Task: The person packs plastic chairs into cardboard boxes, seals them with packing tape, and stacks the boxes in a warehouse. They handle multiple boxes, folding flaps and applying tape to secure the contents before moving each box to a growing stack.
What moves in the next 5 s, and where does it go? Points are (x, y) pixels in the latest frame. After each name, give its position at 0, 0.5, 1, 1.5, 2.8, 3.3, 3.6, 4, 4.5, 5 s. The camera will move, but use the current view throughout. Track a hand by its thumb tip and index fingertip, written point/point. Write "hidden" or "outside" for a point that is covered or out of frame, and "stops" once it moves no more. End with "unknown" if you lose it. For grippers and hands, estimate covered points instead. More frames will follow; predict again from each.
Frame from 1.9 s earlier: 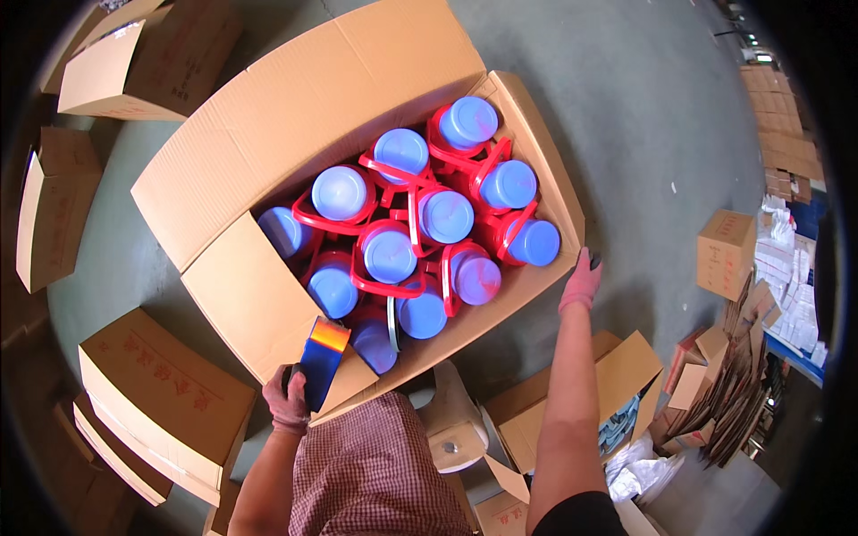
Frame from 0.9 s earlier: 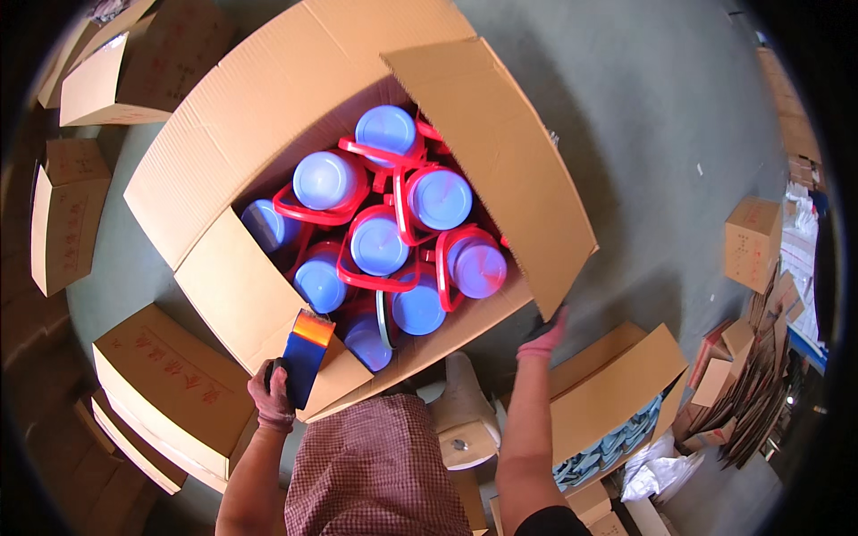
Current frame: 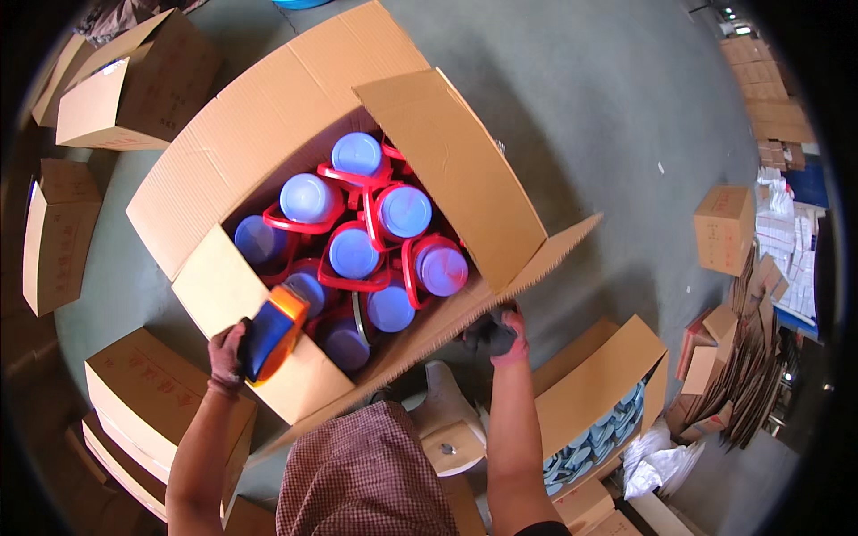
blue and orange tape dispenser: (273, 334) (428, 194) (346, 331) (220, 331) (307, 280) (313, 307) (316, 298) (393, 229) (444, 198) (264, 332)
cardboard box of red containers with blue lids: (355, 234) (345, 228) (333, 232) (348, 234) (373, 265) stops
left hand: (240, 322)/(251, 324) (413, 175)/(401, 183) (334, 336)/(320, 333) (185, 331)/(199, 338) (276, 283)/(288, 306) (287, 320)/(301, 326) (291, 312)/(301, 312) (384, 236)/(365, 236) (440, 204)/(415, 194) (250, 357)/(240, 339)
right hand: (507, 314)/(481, 302) (457, 257)/(447, 259) (442, 245)/(432, 257) (409, 285)/(401, 295) (397, 272)/(384, 283) (379, 207)/(366, 220) (332, 253)/(330, 260) (485, 181)/(486, 182) (484, 184)/(483, 183) (513, 186)/(521, 179)

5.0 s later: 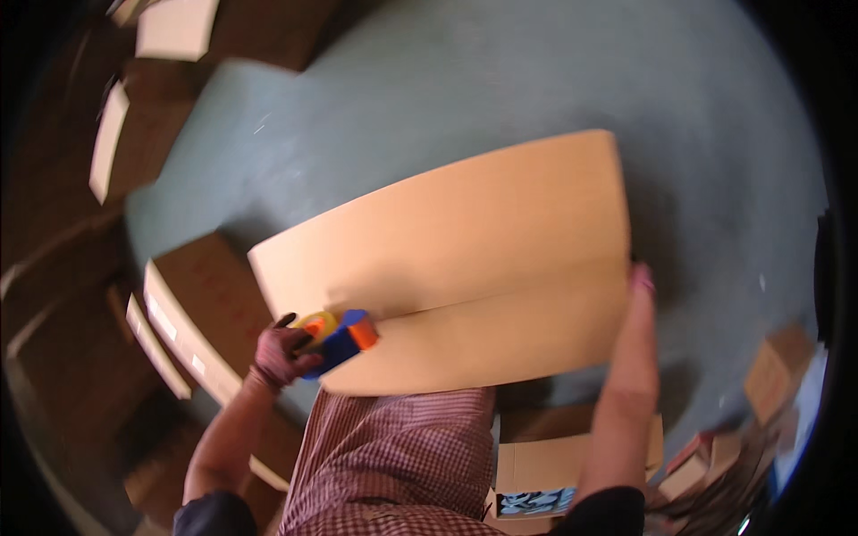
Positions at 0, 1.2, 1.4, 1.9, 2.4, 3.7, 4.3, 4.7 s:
blue and orange tape dispenser: (338, 338) (306, 363) (293, 377) (608, 351) (704, 400) (606, 478) (560, 524) (538, 504)
cardboard box of gray-blue containers: (550, 469) (550, 469) (550, 469) (550, 469) (550, 469) (582, 460) (587, 465) (586, 452)
left hand: (320, 362)/(313, 335) (292, 352)/(298, 358) (276, 364)/(289, 366) (630, 341)/(606, 341) (721, 397)/(711, 392) (618, 484)/(617, 475) (571, 529)/(573, 518) (540, 505)/(544, 502)
right hand: (626, 253)/(636, 246) (477, 264)/(508, 232) (512, 288)/(537, 262) (579, 480)/(573, 472) (556, 459)/(552, 450) (482, 470)/(491, 457) (557, 473)/(548, 475) (515, 425)/(514, 415)

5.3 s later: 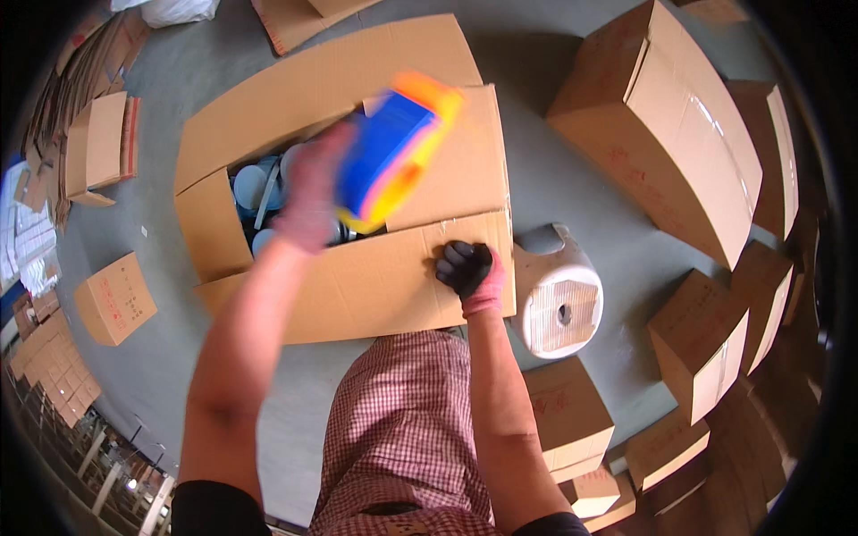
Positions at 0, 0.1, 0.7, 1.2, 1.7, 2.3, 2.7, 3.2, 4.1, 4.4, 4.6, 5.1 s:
blue and orange tape dispenser: (393, 150) (339, 188) (373, 285) (373, 286) (368, 287) (348, 244) (351, 244) (467, 225) (190, 311) (205, 307) (248, 278) (252, 271)
cardboard box of gray-blue containers: (349, 208) (347, 207) (341, 191) (335, 189) (341, 230) (339, 223) (365, 220) stops
left hand: (341, 147)/(365, 152) (270, 200)/(295, 191) (359, 294)/(347, 289) (361, 300)/(349, 284) (355, 303)/(344, 293) (322, 264)/(317, 255) (328, 261)/(323, 247) (455, 228)/(437, 212) (188, 331)/(179, 317) (204, 323)/(193, 308) (250, 292)/(239, 287) (238, 280)/(247, 281)
right hand: (482, 253)/(465, 261) (477, 246)/(467, 259) (488, 240)/(477, 249) (504, 54)/(485, 60) (469, 204)/(481, 162) (424, 204)/(423, 193) (386, 225)/(382, 225) (501, 215)/(506, 214) (432, 220)/(448, 179) (357, 234)/(371, 191) (371, 240)/(392, 204) (358, 243)/(378, 209)

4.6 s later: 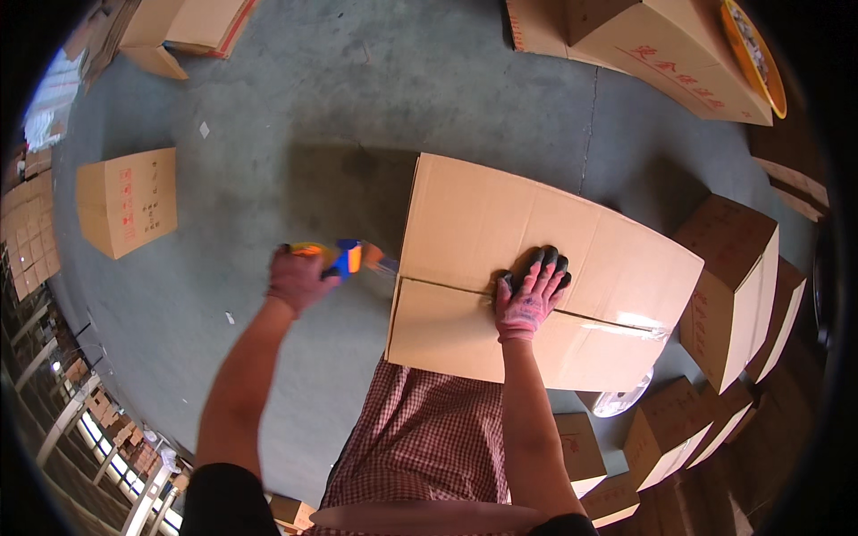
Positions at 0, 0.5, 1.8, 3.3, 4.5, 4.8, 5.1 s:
blue and orange tape dispenser: (335, 259) (360, 263) (303, 342) (186, 78) hidden hidden hidden
left hand: (333, 276)/(319, 264) (349, 270)/(353, 272) (293, 348)/(294, 348) (163, 77)/(167, 77) unknown
right hand: (501, 280)/(539, 259) (481, 274)/(514, 252) (563, 379)/(565, 370) outside unknown

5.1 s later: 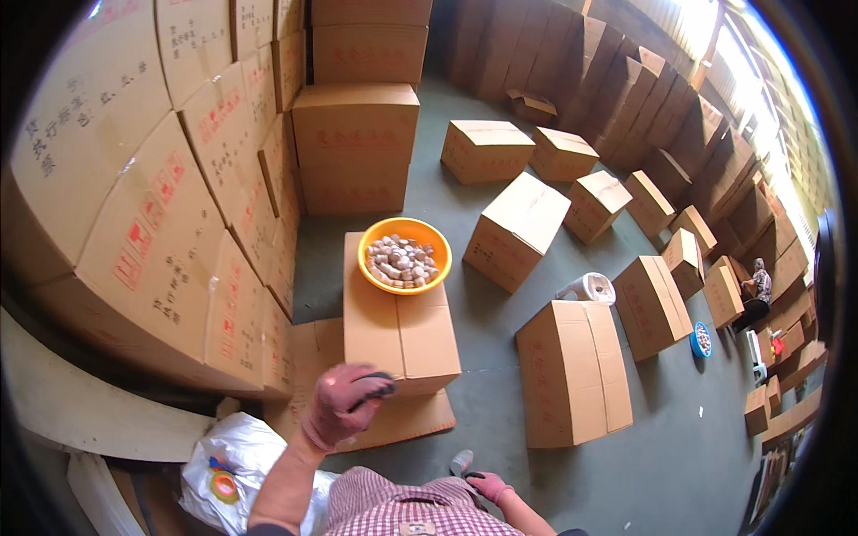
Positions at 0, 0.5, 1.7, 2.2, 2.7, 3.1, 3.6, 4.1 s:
left hand: (387, 407)/(387, 394) (697, 345)/(700, 330) (501, 206)/(495, 209) (456, 206)/(450, 213) (427, 151)/(424, 153) (448, 134)/(442, 139) (472, 138)/(462, 138) (456, 143)/(458, 151)
right hand: (468, 482)/(467, 481) (562, 434)/(560, 437) (557, 282)/(553, 287) (536, 214)/(533, 218) (495, 193)/(493, 198) (503, 182)/(502, 187) (512, 150)/(512, 155) (511, 151)/(505, 157)

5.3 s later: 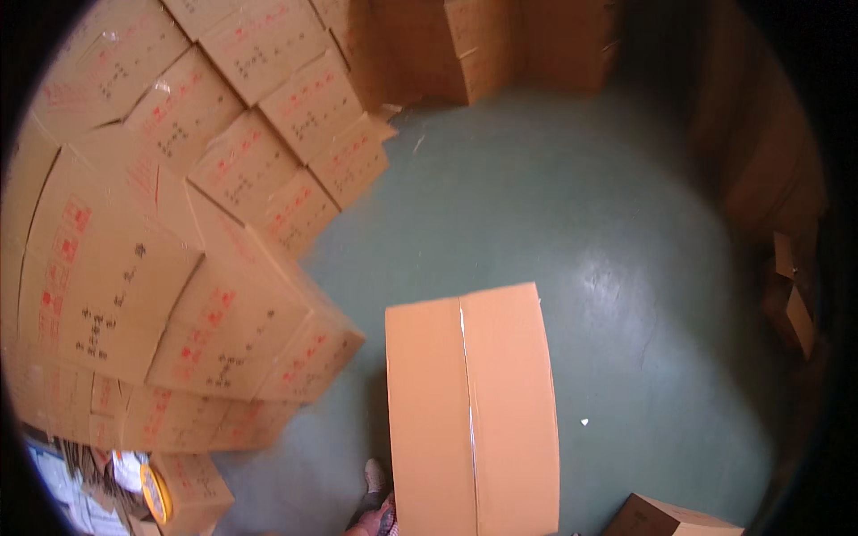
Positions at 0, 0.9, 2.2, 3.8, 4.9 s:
taped cardboard box with red print: (472, 415) (469, 399) (454, 301) (449, 263) (442, 73)
left hand: (374, 505)/(380, 507) (385, 520)/(391, 519) (338, 291)/(327, 279) (321, 212)/(340, 218) (317, 65)/(338, 70)
right hand: (573, 533)/(571, 533) (598, 488)/(576, 477) (521, 188)/(530, 191) (517, 140)/(509, 155) outside/(527, 8)

